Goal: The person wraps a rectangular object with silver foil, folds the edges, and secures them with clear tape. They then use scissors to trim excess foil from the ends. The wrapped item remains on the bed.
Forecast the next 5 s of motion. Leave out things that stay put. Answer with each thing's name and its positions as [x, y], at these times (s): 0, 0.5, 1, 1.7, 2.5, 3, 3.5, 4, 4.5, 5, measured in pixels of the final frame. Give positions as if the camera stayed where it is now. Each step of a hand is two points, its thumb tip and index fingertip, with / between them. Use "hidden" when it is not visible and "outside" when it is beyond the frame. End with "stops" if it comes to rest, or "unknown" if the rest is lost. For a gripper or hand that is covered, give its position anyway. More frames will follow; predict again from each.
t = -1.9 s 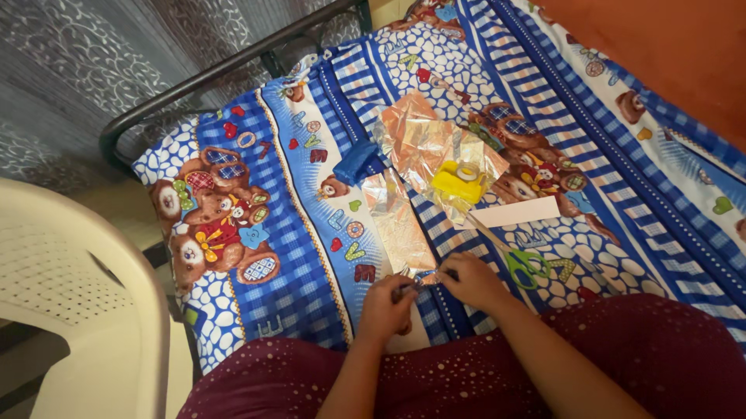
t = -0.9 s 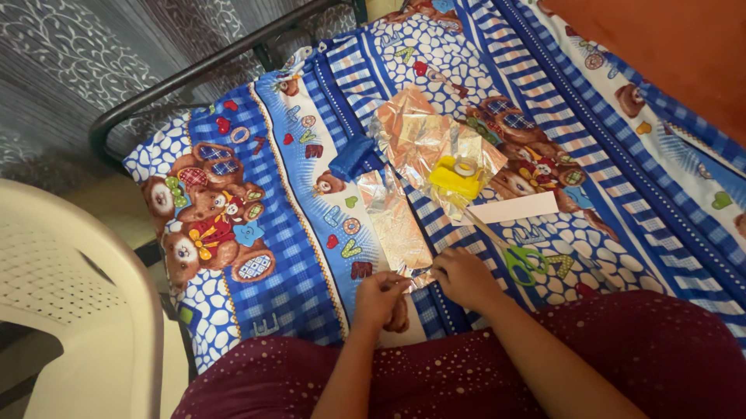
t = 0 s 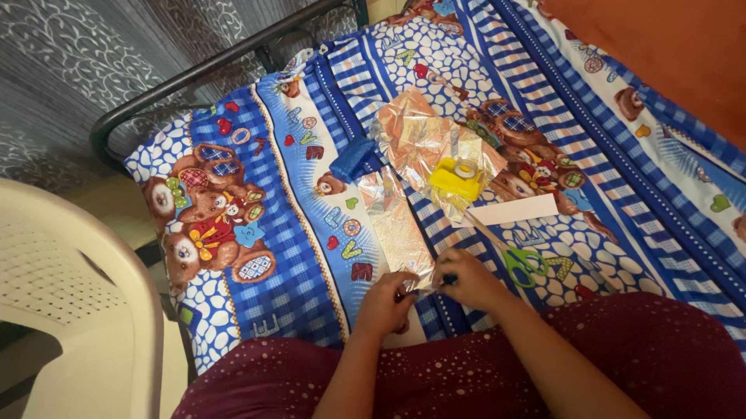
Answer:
left hand: [415, 299]/[415, 279] [416, 303]/[414, 275] [402, 284]/[404, 271] [403, 280]/[395, 271] [402, 267]/[396, 272] [402, 257]/[393, 258] [396, 255]/[394, 260] [395, 251]/[391, 261] [396, 251]/[391, 255] [391, 246]/[389, 249]
right hand: [438, 293]/[436, 285] [436, 286]/[432, 277] [428, 287]/[431, 259] [430, 273]/[434, 262] [432, 258]/[435, 259] [428, 246]/[429, 242] [426, 235]/[430, 237] [424, 234]/[429, 235] [425, 233]/[428, 233] [425, 228]/[425, 229]

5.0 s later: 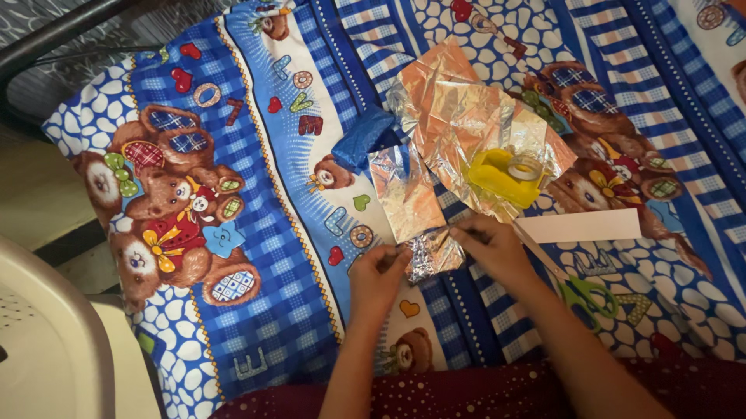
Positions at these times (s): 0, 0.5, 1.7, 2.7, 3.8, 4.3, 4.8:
narrow silver foil strip with blue backing: [414, 212] [416, 220] [417, 236] [414, 231] [429, 226] stops
left hand: [408, 251]/[404, 253] [415, 301]/[429, 292] [415, 318]/[431, 307] [418, 333]/[438, 298] [422, 309]/[437, 280] [431, 293]/[448, 263] [371, 247]/[375, 236]
right hand: [452, 232]/[450, 232] [469, 275]/[461, 274] [475, 278]/[471, 268] [483, 301]/[460, 290] [486, 310]/[474, 299] [483, 303]/[479, 295] [484, 300]/[482, 297]

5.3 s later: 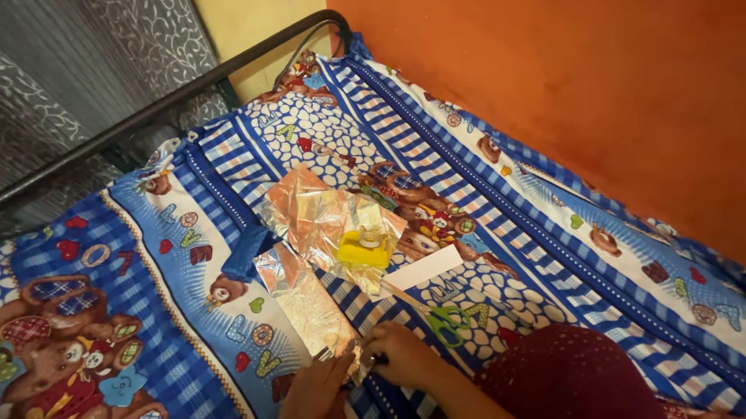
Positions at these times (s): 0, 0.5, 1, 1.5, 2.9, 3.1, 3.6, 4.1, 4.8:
left hand: [342, 388]/[348, 354] [338, 399]/[346, 364] [340, 398]/[350, 378] [343, 395]/[350, 359] [339, 383]/[341, 372] [337, 378]/[337, 368] [333, 379]/[332, 377] [334, 370]/[327, 358] [345, 392]/[358, 359]
right hand: [374, 369]/[368, 365] [371, 372]/[366, 365] [375, 369]/[361, 353] [372, 366]/[367, 361] [363, 361]/[369, 356] [360, 356]/[363, 351] stops

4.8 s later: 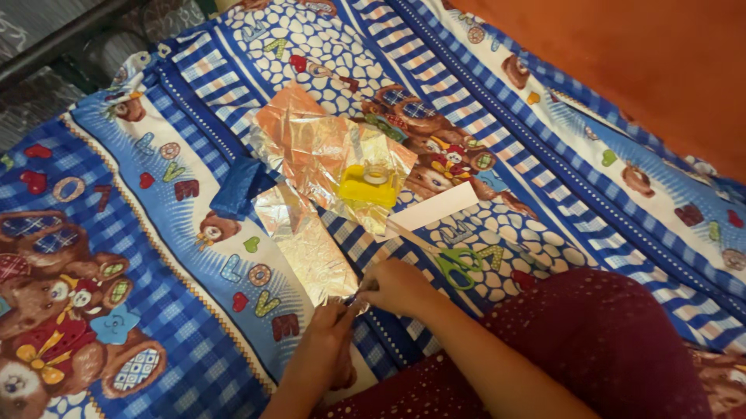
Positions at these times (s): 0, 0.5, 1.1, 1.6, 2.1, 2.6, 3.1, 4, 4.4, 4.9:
left hand: [346, 335]/[359, 304] [346, 332]/[355, 305] [340, 330]/[347, 309] [328, 330]/[337, 309] [330, 325]/[329, 314] [322, 320]/[317, 319] [323, 318]/[315, 326] [333, 331]/[334, 316] [326, 330]/[330, 312] [318, 317]/[315, 310]
right hand: [361, 298]/[367, 293] [361, 302]/[379, 290] [377, 319]/[365, 306] [372, 309]/[367, 305] [364, 303]/[361, 298] [357, 295]/[359, 290] [358, 297]/[361, 288] [363, 310]/[362, 304] [358, 311]/[362, 306] [355, 305]/[352, 301]

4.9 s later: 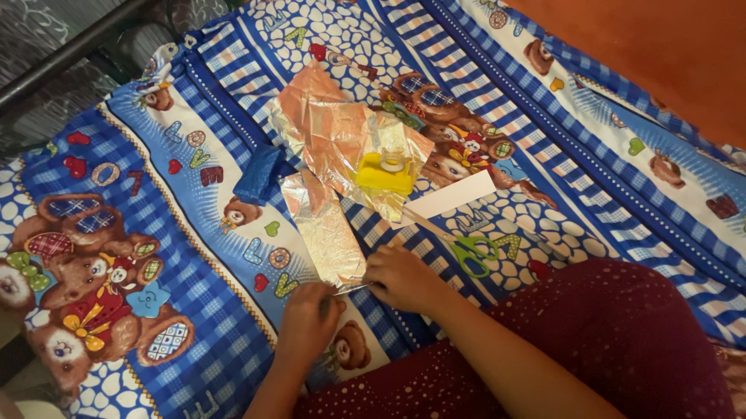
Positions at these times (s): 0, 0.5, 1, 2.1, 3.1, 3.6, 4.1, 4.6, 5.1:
left hand: [335, 300]/[332, 293] [352, 311]/[349, 284] [345, 319]/[352, 285] [342, 305]/[338, 296] [338, 298]/[334, 290] [334, 294]/[331, 288] [327, 287]/[322, 280] [335, 303]/[318, 299] [326, 295]/[319, 300]
right hand: [371, 290]/[369, 286] [371, 295]/[370, 292] [373, 294]/[374, 290] [372, 292]/[373, 289] [362, 281]/[364, 277] [361, 277]/[365, 272] stops

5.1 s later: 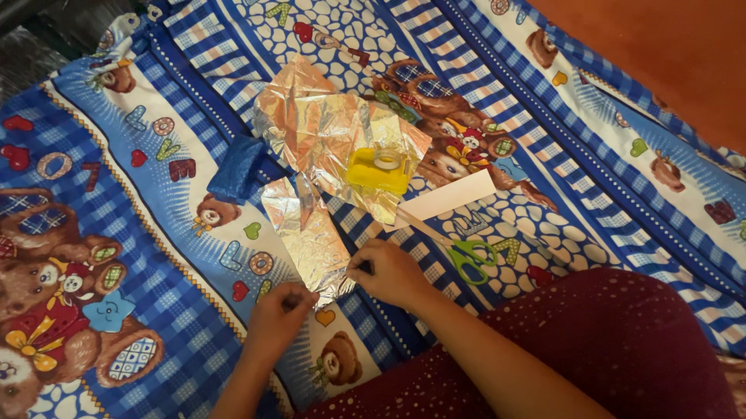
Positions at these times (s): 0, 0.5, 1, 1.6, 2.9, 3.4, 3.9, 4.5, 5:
left hand: [316, 296]/[308, 300] [311, 294]/[307, 294] [311, 292]/[305, 295] [309, 292]/[304, 294] [314, 292]/[309, 287] [340, 320]/[331, 286] [347, 320]/[339, 276] stops
right hand: [350, 276]/[353, 272] [348, 276]/[352, 271] [347, 274]/[352, 270] [345, 275]/[351, 270] [348, 274]/[360, 261] [348, 273]/[358, 261] [353, 262]/[365, 256] [358, 263]/[361, 259] [355, 265]/[360, 261]

